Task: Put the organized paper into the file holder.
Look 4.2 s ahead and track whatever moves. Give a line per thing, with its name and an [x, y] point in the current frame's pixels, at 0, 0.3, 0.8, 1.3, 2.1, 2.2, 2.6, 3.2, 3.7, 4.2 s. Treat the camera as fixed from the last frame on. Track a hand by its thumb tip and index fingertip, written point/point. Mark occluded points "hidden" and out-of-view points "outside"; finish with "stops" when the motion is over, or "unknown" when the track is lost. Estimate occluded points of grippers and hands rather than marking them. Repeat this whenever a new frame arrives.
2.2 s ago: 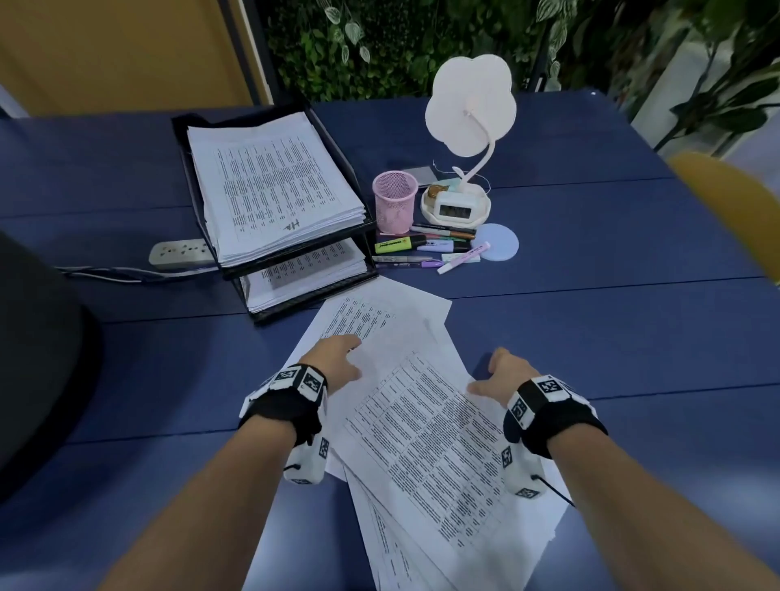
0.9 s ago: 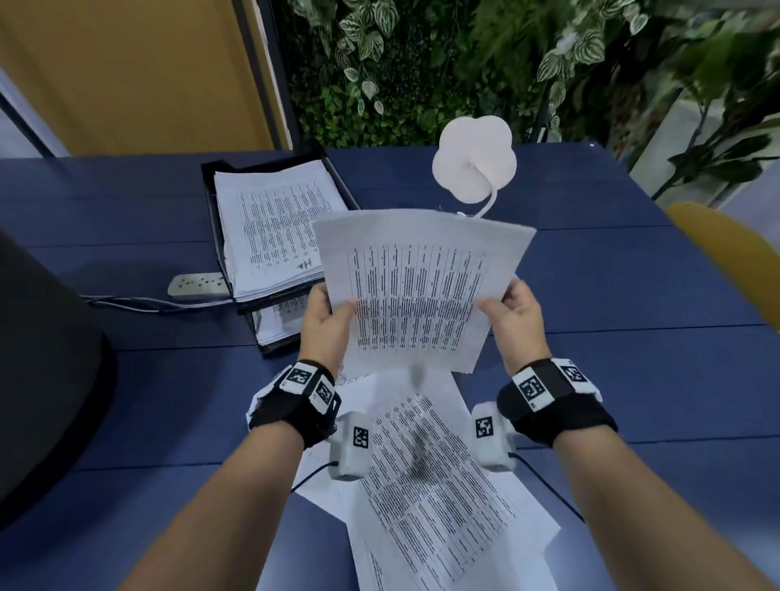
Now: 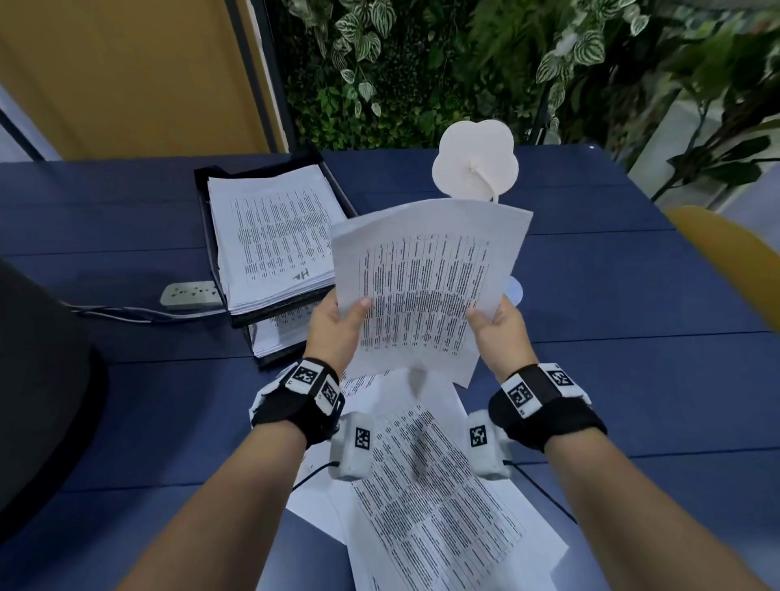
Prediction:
stack of printed papers: [423, 292] [374, 237] [418, 269] [426, 313] [418, 265] [419, 241] [420, 290] [370, 234] [305, 219] [281, 225]
left hand: [371, 295]/[368, 285] [333, 273]/[315, 266] [311, 267]/[323, 265] [356, 311]/[353, 306] [347, 268]/[287, 251] [361, 280]/[337, 279] [363, 311]/[355, 294] [315, 270]/[298, 262] [273, 326]/[260, 292] [263, 292]/[230, 248]
right hand: [469, 306]/[464, 288] [480, 314]/[483, 322] [509, 296]/[513, 284] [506, 310]/[516, 305] [491, 288]/[484, 280] [481, 302]/[474, 285] [467, 321]/[465, 299] [451, 328]/[443, 318] [391, 296]/[381, 286] [356, 254]/[350, 246]

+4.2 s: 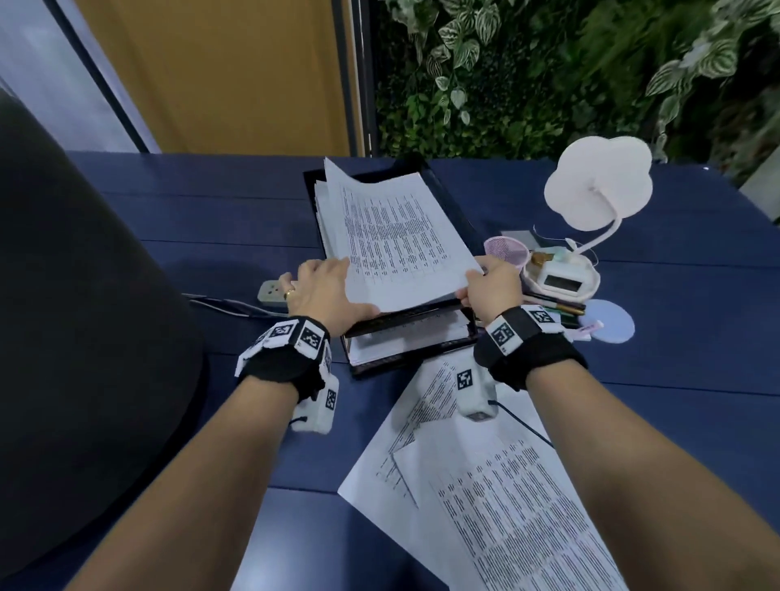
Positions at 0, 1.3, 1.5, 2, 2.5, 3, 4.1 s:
stack of printed papers: [395, 235] [426, 276] stops
stack of printed papers: [487, 494] [492, 511] [494, 514] [491, 511] [501, 484] [487, 478] [489, 481]
left hand: [379, 304]/[348, 255] [454, 433]/[442, 396] [450, 471]/[435, 413] [451, 422]/[447, 417] [428, 423]/[399, 419] [465, 463]/[428, 426] [445, 446]/[454, 417]
right hand: [475, 272]/[466, 262] [565, 468]/[569, 453] [557, 488]/[581, 466] [558, 473]/[566, 467] [593, 464]/[606, 482] [576, 469]/[586, 479] [568, 471]/[580, 474]

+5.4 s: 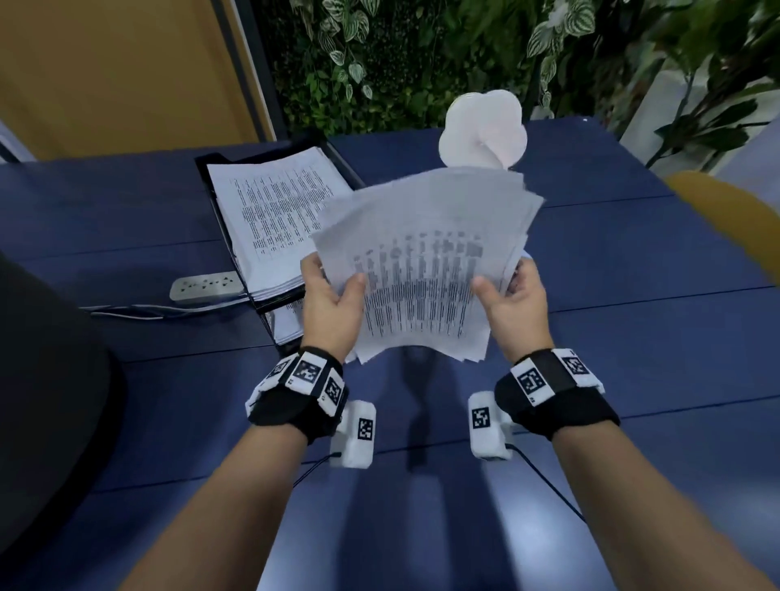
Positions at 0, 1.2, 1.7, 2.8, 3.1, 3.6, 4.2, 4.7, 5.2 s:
stack of printed papers: [423, 271] [361, 213] [416, 267] [403, 295] [402, 246] [418, 273] [405, 362] [375, 371] [348, 329]
left hand: [358, 273]/[336, 252] [326, 255]/[317, 246] [317, 281]/[320, 272] [339, 268]/[302, 229] [355, 244]/[288, 224] [361, 291]/[349, 266] [368, 363]/[360, 357] [340, 375]/[331, 370] [315, 358]/[305, 346]
right hand: [476, 278]/[492, 256] [478, 294]/[481, 291] [502, 282]/[507, 265] [457, 275]/[452, 276] [468, 274]/[462, 253] [468, 288]/[463, 260] [462, 377]/[456, 372] [447, 398]/[443, 390] [408, 335]/[402, 327]

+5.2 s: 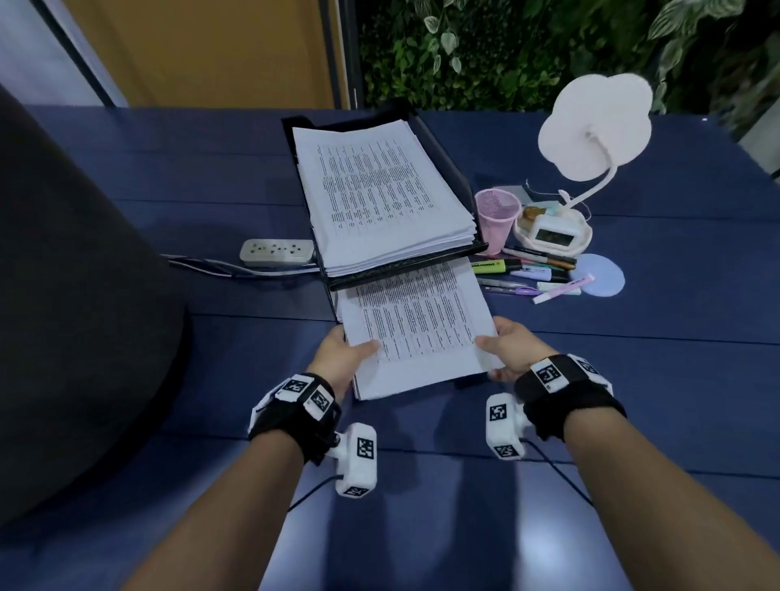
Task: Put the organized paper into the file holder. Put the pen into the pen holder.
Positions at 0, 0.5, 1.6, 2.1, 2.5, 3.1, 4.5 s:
stack of printed papers: [414, 319] [396, 287] [409, 284] stops
pink mesh pen holder: [496, 219] [496, 219] [496, 219] [497, 215] [500, 209] [516, 289] [494, 302]
pink pen with white cap: [563, 289] [563, 289] [563, 289] [563, 289] [563, 289] [563, 289] [546, 311]
left hand: [377, 344]/[367, 329] [357, 310]/[341, 297] [454, 364]/[448, 329] [477, 377]/[454, 324] [475, 380]/[455, 326] [463, 347]/[447, 321] [463, 290]/[467, 290]
right hand: [477, 337]/[471, 326] [451, 281]/[450, 273] [511, 294]/[503, 288] [517, 232]/[511, 227] [505, 222]/[501, 222] [522, 306]/[517, 302] [562, 314]/[559, 306]

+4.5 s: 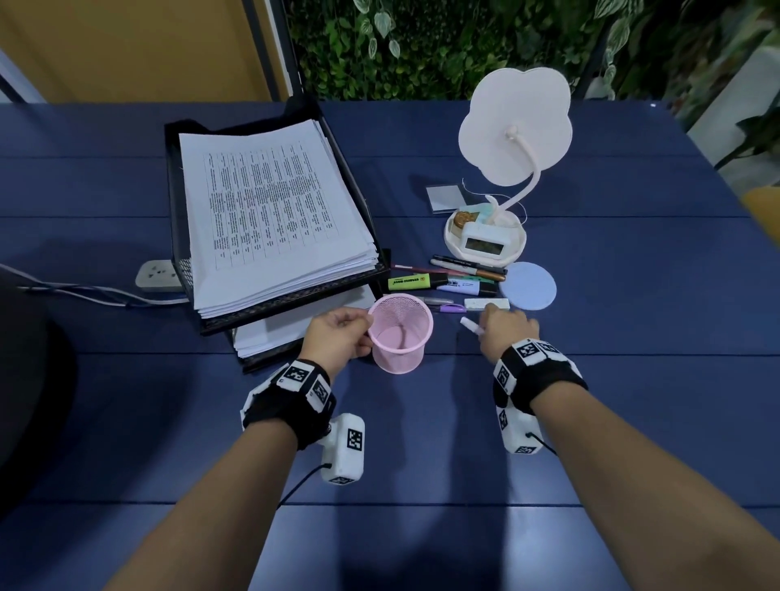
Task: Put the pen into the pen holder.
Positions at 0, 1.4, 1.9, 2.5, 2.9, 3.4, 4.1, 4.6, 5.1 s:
pink mesh pen holder: [400, 333] [389, 334] [391, 333] [398, 331] [390, 334] [383, 337] [391, 333] stops
pink pen with white cap: [475, 327] [393, 322] [394, 322] [401, 319] [393, 324] [386, 327] [392, 321] stops
purple pen: [447, 308] [435, 310] [464, 271] [428, 307] [404, 313] [397, 317] [405, 310] stops
grey patterned pen: [436, 301] [436, 301] [436, 301] [426, 302] [418, 303] [415, 296] [420, 306] [385, 344] [385, 344]
yellow highlighter with black cap: [417, 281] [417, 281] [417, 281] [417, 281] [417, 281] [417, 281] [417, 281] [414, 278] [419, 305]
left hand: [369, 318]/[371, 319] [358, 325]/[360, 324] [361, 324]/[362, 323] [367, 325]/[367, 323] [359, 328]/[359, 326] [353, 332]/[352, 329] [361, 331]/[360, 328] [361, 330]/[359, 327] [361, 316]/[360, 324]
right hand: [487, 332]/[486, 322] [440, 314]/[435, 302] [457, 301]/[461, 302] [420, 299]/[422, 315] [443, 307]/[436, 308] [425, 317]/[427, 316] [412, 323]/[418, 317] [442, 281]/[427, 262] [428, 310]/[429, 302]

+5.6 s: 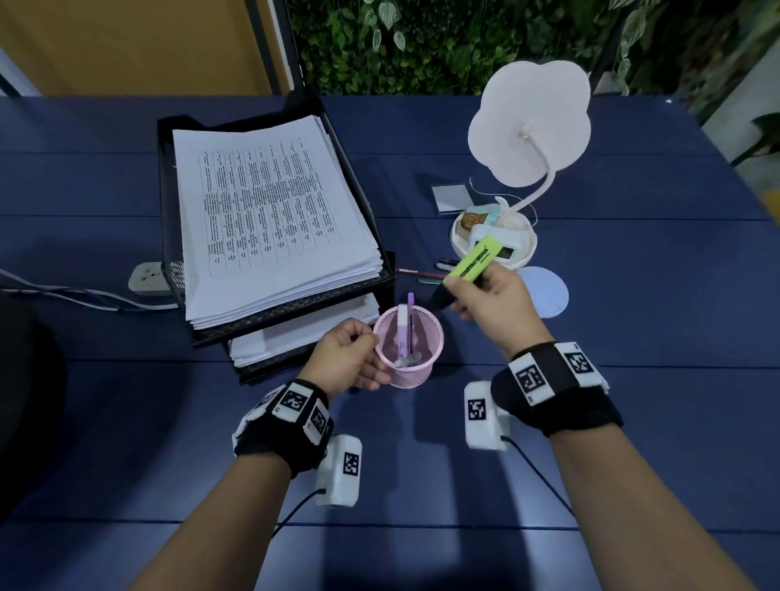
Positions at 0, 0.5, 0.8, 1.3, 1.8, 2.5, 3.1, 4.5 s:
yellow highlighter with black cap: [469, 268] [415, 328] [418, 330] [421, 330] [423, 330] [424, 327] stops
pale mint highlighter: [504, 312] [504, 312] [484, 312] [495, 333] [484, 324] [440, 331] [432, 349] hidden
lavender highlighter with black cap: [474, 293] [474, 293] [474, 293] [474, 293] [474, 293] [475, 292] [476, 291] [437, 334]
right hand: [449, 277]/[455, 279] [440, 311]/[436, 315] [484, 316]/[480, 303] [506, 343]/[497, 326] [478, 303]/[487, 306] [438, 309]/[447, 305] [465, 305]/[459, 303] [437, 322]/[435, 323]

